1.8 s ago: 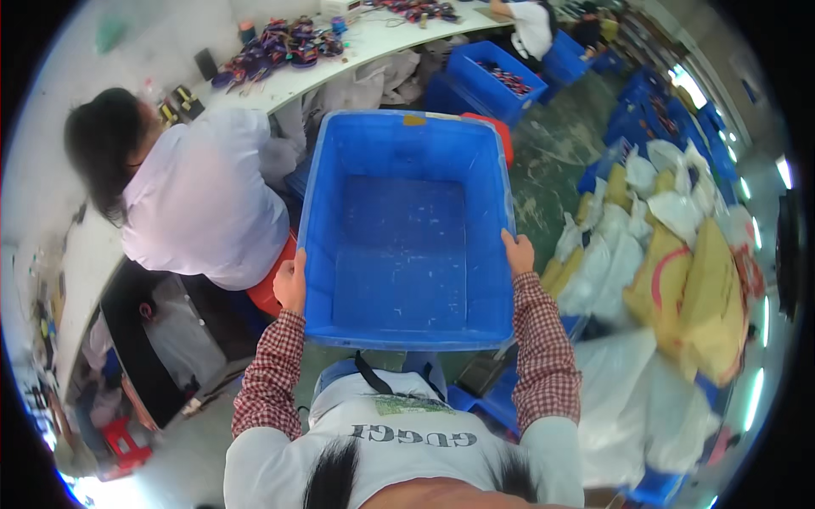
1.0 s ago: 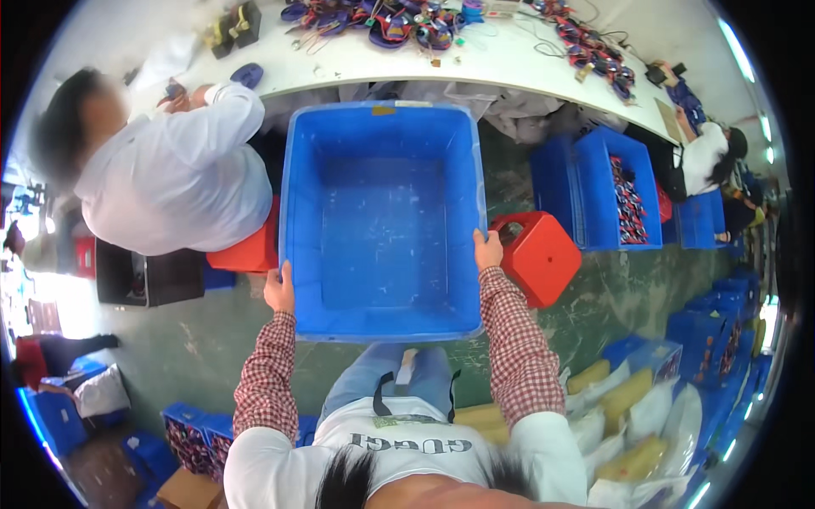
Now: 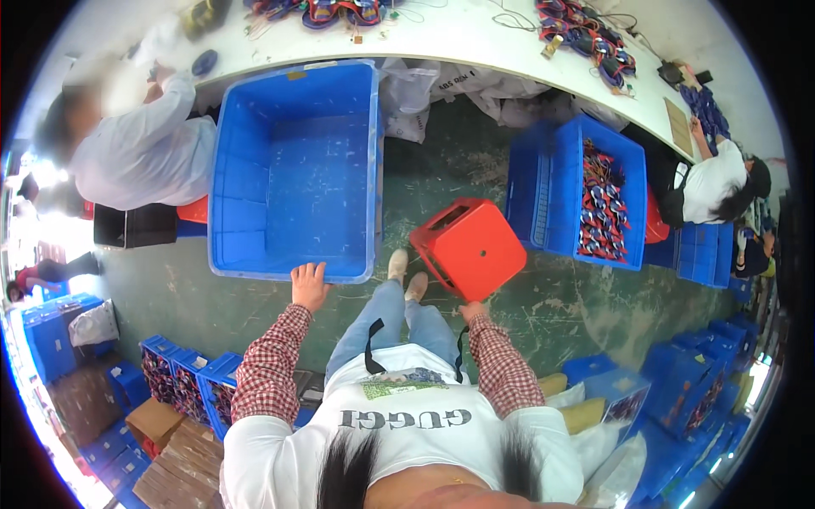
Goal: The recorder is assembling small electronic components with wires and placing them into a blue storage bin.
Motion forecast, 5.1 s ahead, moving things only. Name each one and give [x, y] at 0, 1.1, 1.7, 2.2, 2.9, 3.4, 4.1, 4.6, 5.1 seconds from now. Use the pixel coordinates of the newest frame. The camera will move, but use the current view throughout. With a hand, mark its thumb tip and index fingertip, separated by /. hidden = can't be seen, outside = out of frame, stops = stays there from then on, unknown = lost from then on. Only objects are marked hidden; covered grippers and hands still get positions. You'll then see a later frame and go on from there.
large blue plastic bin: [298, 174] [295, 164] [347, 118] [449, 21] stops
red plastic stool: [471, 249] [487, 233] [455, 209] [474, 179] [483, 152] [530, 83] stops
purple toy figure with red cape: hidden [552, 32] [552, 32] [552, 32] [552, 32] [547, 39] outside hidden hidden
round purple toy base: hidden hidden [566, 41] [566, 41] [566, 41] [566, 41] [565, 52] [575, 53] [592, 47]
wire harness with small circuit boards: hidden hidden hidden hidden hidden hidden hidden [593, 11] [557, 0]
left hand: [329, 284]/[322, 263] [329, 297]/[325, 274] [376, 250]/[364, 225] [458, 111]/[456, 100] [509, 32]/[511, 28] [551, 46]/[551, 28] [588, 4]/outside outside outside
right hand: [459, 304]/[464, 308] [465, 249]/[467, 249] [441, 181]/[453, 181] [515, 170]/[526, 171] [498, 149]/[499, 151] [577, 67]/[580, 67] [578, 63]/[578, 56] [591, 63]/[592, 57] [604, 63]/[605, 55]

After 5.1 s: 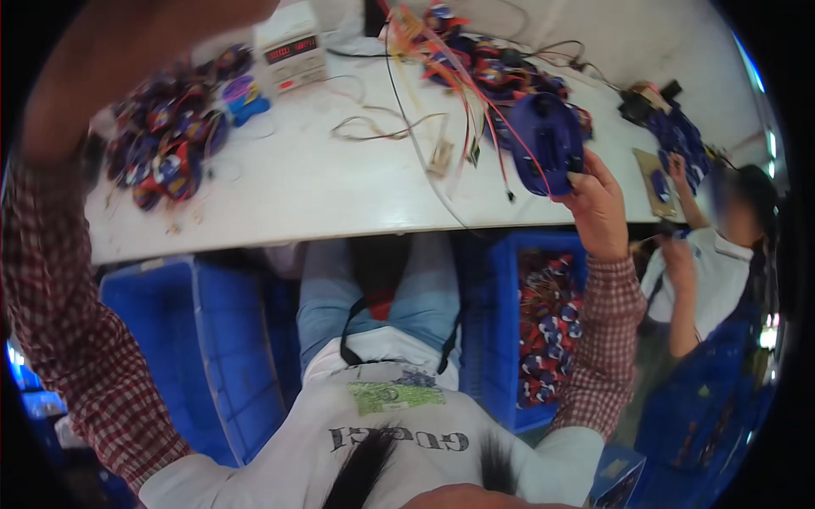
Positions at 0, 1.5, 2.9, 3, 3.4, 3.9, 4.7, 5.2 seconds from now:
round purple toy base: [545, 144] [412, 186] stops
wired battery test plug with handle: [441, 158] [441, 158] [415, 182] stops
wire harness with small circuit boards: [439, 83] [255, 259] [255, 259] [255, 259] [273, 271] [272, 274] [285, 264] [275, 263]
left hand: [241, 26]/outside [380, 167]/[373, 161] [242, 342]/[232, 329] [273, 349]/[262, 331] [308, 336]/[307, 315] [245, 260]/[231, 232] [258, 233]/[254, 226] [242, 278]/[214, 256]
right hand: [571, 176]/[569, 149] [440, 169]/[441, 153] [422, 327]/[410, 299] [368, 357]/[354, 318] [318, 325]/[313, 302] [332, 311]/[328, 309] [328, 308]/[322, 308] [317, 301]/[310, 302]

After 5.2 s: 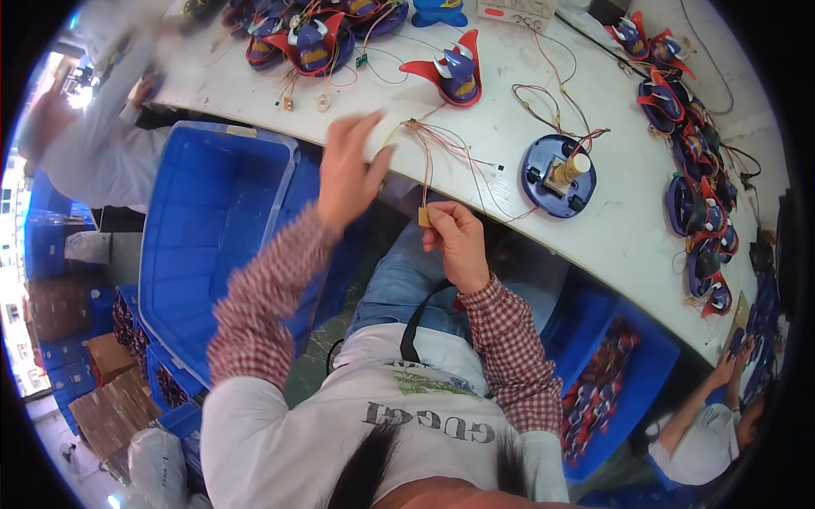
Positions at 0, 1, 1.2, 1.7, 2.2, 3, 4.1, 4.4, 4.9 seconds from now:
wire harness with small circuit boards: [427, 159] [393, 153] [384, 161] [391, 149] [391, 152] [395, 148] [423, 152] stops
left hand: [387, 156]/[375, 126] [416, 220]/[417, 220] [420, 216]/[419, 215] [417, 200]/[418, 198] [415, 196]/[414, 196] [418, 201]/[416, 209] [409, 209]/[404, 217] stops
right hand: [434, 211]/[427, 208] [416, 209]/[411, 189] [416, 125]/[416, 109] [423, 117]/[424, 114] [421, 115]/[424, 112] [436, 224]/[433, 209] [427, 230]/[424, 220] stops

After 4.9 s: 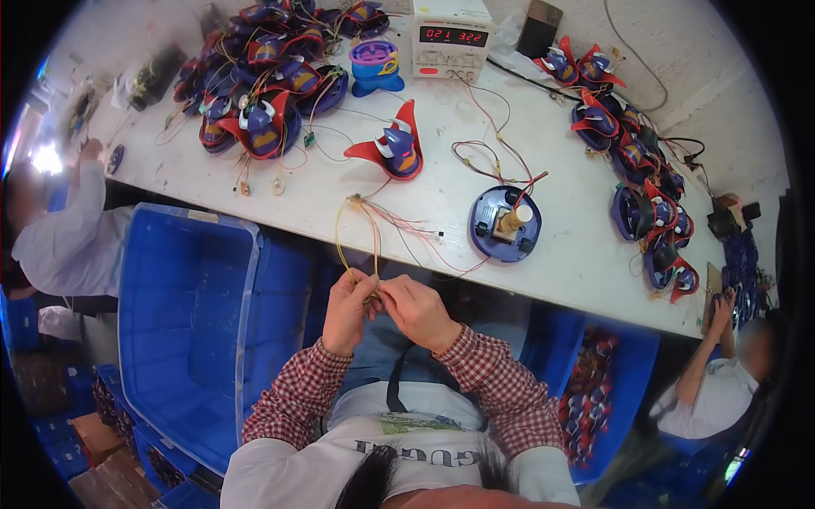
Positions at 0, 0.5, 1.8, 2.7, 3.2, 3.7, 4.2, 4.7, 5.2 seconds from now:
purple toy figure with red cape: [397, 148] [397, 148] [397, 148] [397, 148] [396, 144] [395, 143] [491, 209] [424, 192] [186, 287]
round purple toy base: [504, 224] [504, 224] [504, 224] [501, 228] [493, 220] [493, 220] [517, 225] [418, 244] [200, 293]
wired battery test plug with handle: [513, 221] [513, 221] [513, 221] [571, 211] [562, 223] stops
wire harness with small circuit boards: [373, 232] [372, 233] [365, 249] [365, 249] [365, 249] [392, 274] [492, 269] [401, 314] [211, 316]
left hand: [371, 277]/[369, 285] [372, 276]/[370, 284] [355, 275]/[324, 246] [499, 258]/[486, 191] [401, 169]/[374, 155] [411, 153]/[391, 144] [491, 228]/[477, 193] [415, 229]/[427, 194] [196, 287]/[195, 273]

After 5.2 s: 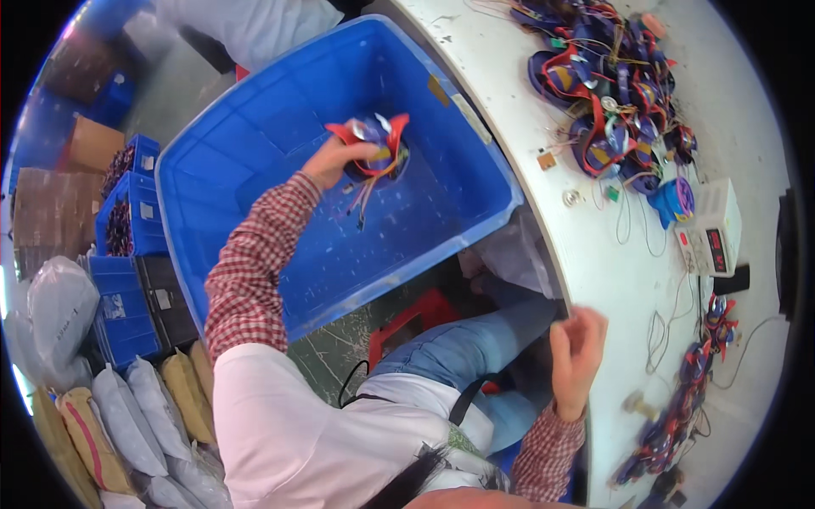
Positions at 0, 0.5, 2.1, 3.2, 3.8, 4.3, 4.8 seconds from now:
purple toy figure with red cape: [372, 144] [426, 209] hidden hidden hidden hidden hidden
wired battery test plug with handle: [639, 406] [639, 406] [639, 406] [639, 406] [639, 406] [636, 400] [626, 384]
purple toy figure with red cape: hidden hidden [712, 359] hidden [639, 273] [647, 283] [647, 283]
round purple toy base: hidden hidden [690, 374] [662, 492] [611, 379] [624, 380] [611, 369]
wire harness with small circuit boards: hidden hidden hidden [710, 414] [591, 287] stops
left hand: [375, 152]/[377, 135] [422, 225]/[425, 216] [704, 368]/[707, 351] unknown
right hand: [558, 332]/[572, 308] [519, 355]/[529, 343] [675, 391]/[677, 391] [661, 504]/[660, 501] [603, 350]/[606, 359] [641, 404]/[655, 406] [623, 389]/[634, 384]

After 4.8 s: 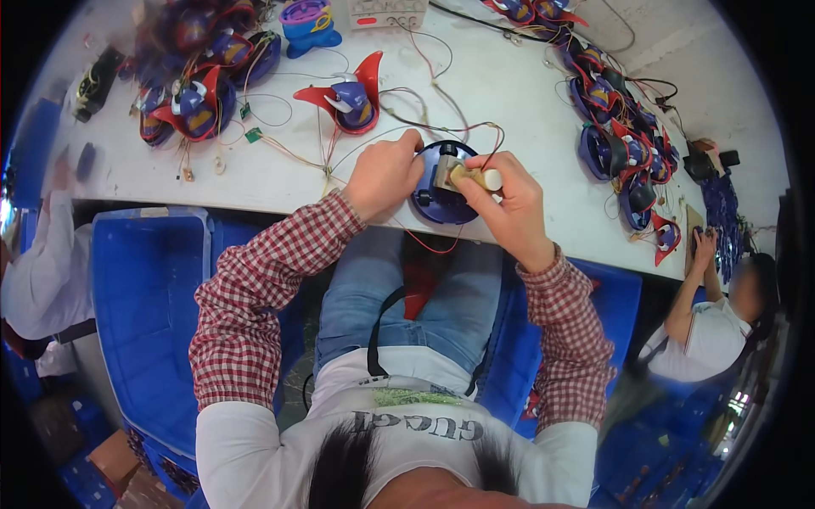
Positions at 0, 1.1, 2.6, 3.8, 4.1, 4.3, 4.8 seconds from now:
wire harness with small circuit boards: [318, 168] [338, 166] [358, 165] [395, 177] [388, 176] [383, 179] [360, 165]
left hand: [418, 158]/[413, 146] [302, 163]/[299, 145] [287, 250]/[281, 231] [366, 171]/[365, 166] [360, 170]/[358, 163] [357, 172]/[358, 160] [280, 239]/[272, 224]
right hand: [467, 186]/[473, 167] [475, 194]/[487, 170] [343, 242]/[361, 215] [428, 246]/[420, 248] [433, 243]/[422, 244] [426, 246]/[416, 248] [415, 249]/[405, 252]

